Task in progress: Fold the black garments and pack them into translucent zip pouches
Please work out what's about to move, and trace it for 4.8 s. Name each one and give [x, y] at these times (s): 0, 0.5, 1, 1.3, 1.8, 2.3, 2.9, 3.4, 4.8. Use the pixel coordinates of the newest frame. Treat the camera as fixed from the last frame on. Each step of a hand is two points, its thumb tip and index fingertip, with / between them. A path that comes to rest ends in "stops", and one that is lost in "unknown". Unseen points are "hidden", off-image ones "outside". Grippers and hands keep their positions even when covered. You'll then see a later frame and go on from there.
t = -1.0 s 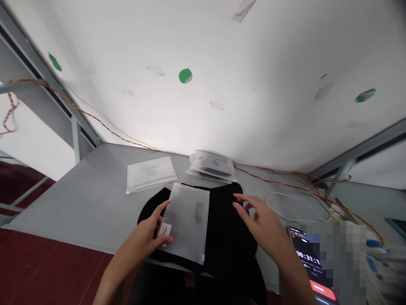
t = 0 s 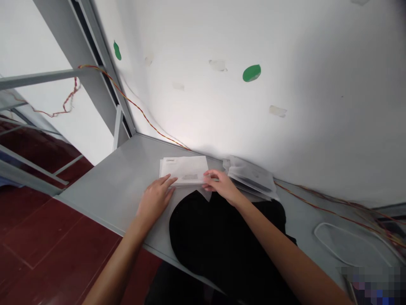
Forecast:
black garment: [244, 236] [273, 254] [271, 253] [272, 250] [248, 246] [243, 247] [250, 251] [250, 252] [257, 247]
left hand: [173, 189]/[177, 180] [262, 270]/[275, 261] [286, 294]/[293, 255] [288, 269]/[288, 248] [216, 234]/[212, 234] [192, 209]/[187, 211] [216, 236]/[226, 227] [225, 226]/[233, 224] [225, 217]/[225, 202]
right hand: [204, 177]/[205, 175] [323, 259]/[314, 249] [306, 261]/[290, 245] [302, 255]/[289, 235] [292, 252]/[286, 236] [308, 258]/[300, 247] outside [296, 258]/[283, 245] [276, 232]/[266, 218]

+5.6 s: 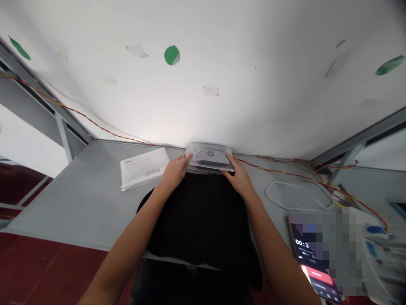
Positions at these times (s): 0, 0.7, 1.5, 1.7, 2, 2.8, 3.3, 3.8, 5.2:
translucent Rockbros zip pouch: [210, 156] [205, 205] [206, 203] [209, 203] [216, 210] [222, 214] [216, 221] [175, 223] [144, 170]
left hand: [186, 163]/[193, 153] [172, 222]/[189, 204] [217, 224]/[218, 228] [188, 218]/[193, 221] [195, 241]/[198, 244] [202, 208]/[205, 197] [192, 214]/[201, 200] [154, 207]/[157, 195] [136, 199]/[143, 190]
right hand: [220, 168]/[224, 153] [238, 220]/[233, 215] [239, 223]/[231, 226] [244, 220]/[239, 223] [252, 211]/[250, 208] [237, 217]/[241, 200] [229, 221]/[231, 203] [243, 209]/[246, 195] [205, 178]/[205, 172]

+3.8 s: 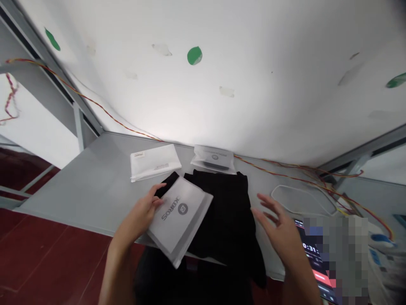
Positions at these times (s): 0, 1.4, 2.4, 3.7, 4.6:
translucent Rockbros zip pouch: [180, 217] [153, 164] stops
black garment: [223, 220] [223, 220] [223, 213] [196, 212] [209, 213]
left hand: [162, 198]/[165, 187] [147, 188]/[153, 180] [236, 228]/[235, 212] [139, 192]/[140, 185] [184, 207]/[192, 195]
right hand: [250, 206]/[252, 194] [216, 173]/[215, 168] [252, 218]/[244, 206] [233, 219]/[232, 205] [242, 221]/[236, 209]

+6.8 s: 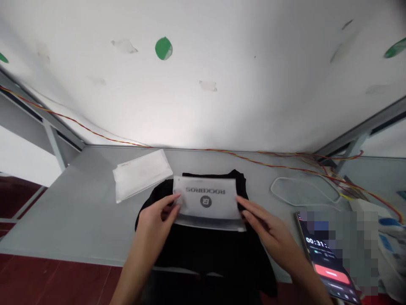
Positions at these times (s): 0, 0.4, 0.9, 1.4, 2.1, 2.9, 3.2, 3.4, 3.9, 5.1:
translucent Rockbros zip pouch: [206, 202] [204, 205] [205, 202] [201, 203] [220, 214] [221, 219] [220, 223] [213, 225] [213, 225] [173, 223]
left hand: [177, 203]/[179, 193] [219, 233]/[221, 229] [221, 225]/[224, 225] [233, 230]/[235, 230] [208, 273]/[207, 272] [195, 224]/[200, 211] [199, 235]/[199, 214] [192, 232]/[192, 210] [192, 234]/[189, 208] [139, 220]/[134, 226]
right hand: [245, 212]/[237, 195] [243, 232]/[233, 226] [243, 233]/[235, 226] [244, 232]/[236, 232] [264, 219]/[262, 210] [245, 220]/[247, 207] [247, 218]/[241, 212] [239, 223]/[235, 217] [234, 223]/[231, 220] [253, 221]/[250, 222]

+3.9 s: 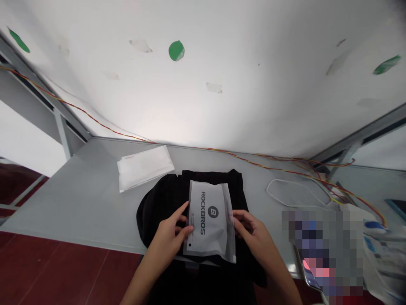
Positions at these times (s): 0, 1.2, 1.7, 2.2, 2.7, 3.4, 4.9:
translucent Rockbros zip pouch: [210, 219] [173, 214] [172, 219] [142, 167] [145, 169] stops
black garment: hidden [222, 220] [222, 220] [222, 220] [222, 220] [219, 215] [209, 214]
left hand: [191, 226]/[188, 202] [142, 208]/[136, 214] [141, 230]/[136, 244] [115, 167]/[100, 156] [148, 199]/[152, 188] [227, 235]/[235, 217] [192, 223]/[189, 201]
right hand: [231, 217]/[228, 215] [248, 216]/[245, 218] [200, 191]/[196, 187] [170, 168]/[167, 157] [217, 174]/[217, 172] [246, 228]/[238, 216] [235, 212]/[236, 207]

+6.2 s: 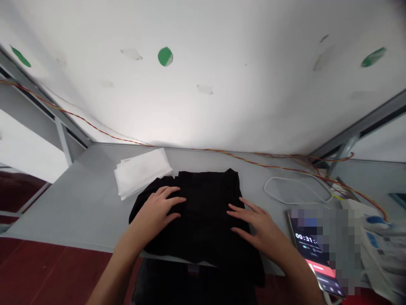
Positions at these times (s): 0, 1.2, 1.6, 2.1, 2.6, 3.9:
right hand: [235, 225]/[228, 213] [209, 211]/[215, 191] [211, 209]/[213, 191] [211, 209]/[212, 192] [233, 185]/[235, 174] [249, 239]/[240, 236]

